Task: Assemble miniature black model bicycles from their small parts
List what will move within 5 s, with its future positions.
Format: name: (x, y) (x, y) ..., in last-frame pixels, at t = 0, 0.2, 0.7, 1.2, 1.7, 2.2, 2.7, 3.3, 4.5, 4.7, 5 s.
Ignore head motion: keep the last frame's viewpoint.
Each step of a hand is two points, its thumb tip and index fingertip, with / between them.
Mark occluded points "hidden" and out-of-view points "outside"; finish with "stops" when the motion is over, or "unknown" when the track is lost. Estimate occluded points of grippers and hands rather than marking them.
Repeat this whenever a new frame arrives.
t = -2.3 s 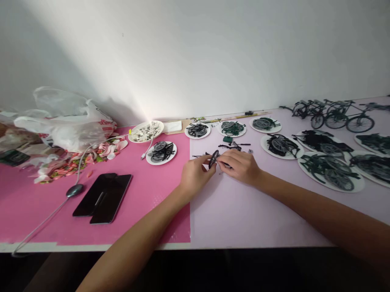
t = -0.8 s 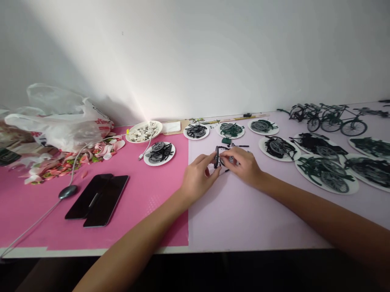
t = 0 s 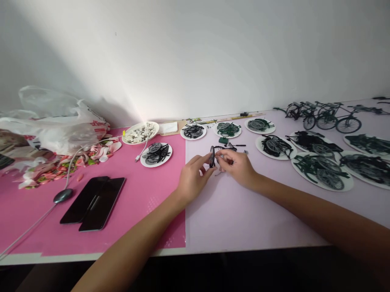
left hand: (214, 168)/(213, 155) (214, 168)/(213, 155) (211, 166)/(212, 156) (213, 167)/(211, 153) (212, 164)/(210, 151) (209, 163)/(209, 154) (208, 161)/(209, 153) stops

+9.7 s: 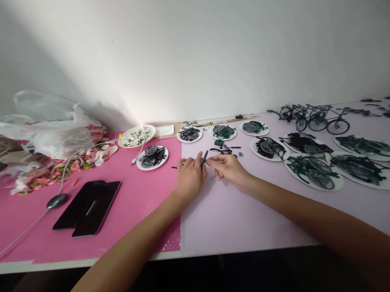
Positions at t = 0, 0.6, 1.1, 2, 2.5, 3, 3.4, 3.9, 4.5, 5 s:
right hand: (205, 161)/(207, 165) (211, 163)/(208, 164) (211, 164)/(208, 163) (206, 162)/(207, 165) (213, 163)/(209, 166) (212, 163)/(209, 166) (212, 163)/(209, 167) (212, 163)/(211, 167) (210, 166)/(209, 165) (206, 163)/(208, 165)

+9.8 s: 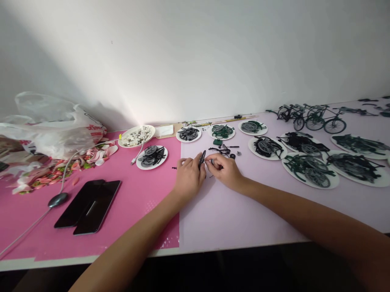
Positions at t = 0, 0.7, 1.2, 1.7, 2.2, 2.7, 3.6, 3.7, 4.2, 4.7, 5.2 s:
miniature black bicycle frame with rear wheel: (202, 160) (202, 160) (202, 160) (199, 159) (189, 158) (190, 156) (197, 158) (197, 158) (195, 157) (189, 155) (191, 156)
left hand: (203, 164)/(203, 155) (204, 165)/(201, 152) (203, 165)/(201, 152) (202, 163)/(202, 154) (190, 149)/(192, 152) (190, 152)/(188, 151) (193, 158)/(194, 152) (193, 158)/(195, 151) (192, 158)/(191, 152) (188, 150)/(184, 150) (192, 154)/(188, 151)
right hand: (209, 163)/(206, 163) (209, 162)/(206, 163) (208, 163)/(206, 163) (209, 167)/(202, 160) (211, 163)/(210, 153) (204, 167)/(208, 147) (208, 162)/(210, 144) (207, 162)/(210, 144) (207, 162)/(208, 144) (205, 164)/(207, 145) (207, 163)/(209, 151)

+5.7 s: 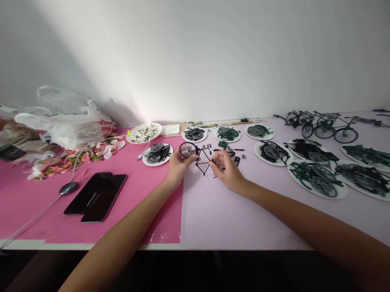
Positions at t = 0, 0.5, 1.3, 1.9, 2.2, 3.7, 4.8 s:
miniature black bicycle frame with rear wheel: (196, 155) (196, 155) (196, 155) (196, 154) (196, 155) (201, 154) (197, 143)
left hand: (200, 155)/(193, 151) (200, 155)/(194, 152) (200, 156)/(194, 152) (202, 156)/(192, 152) (201, 157)/(190, 150) (204, 170)/(206, 172) (206, 148)/(204, 146)
right hand: (210, 164)/(214, 159) (210, 165)/(213, 159) (210, 166)/(212, 160) (210, 166)/(214, 163) (210, 165)/(215, 163) (207, 171)/(211, 164) (228, 148)/(230, 149)

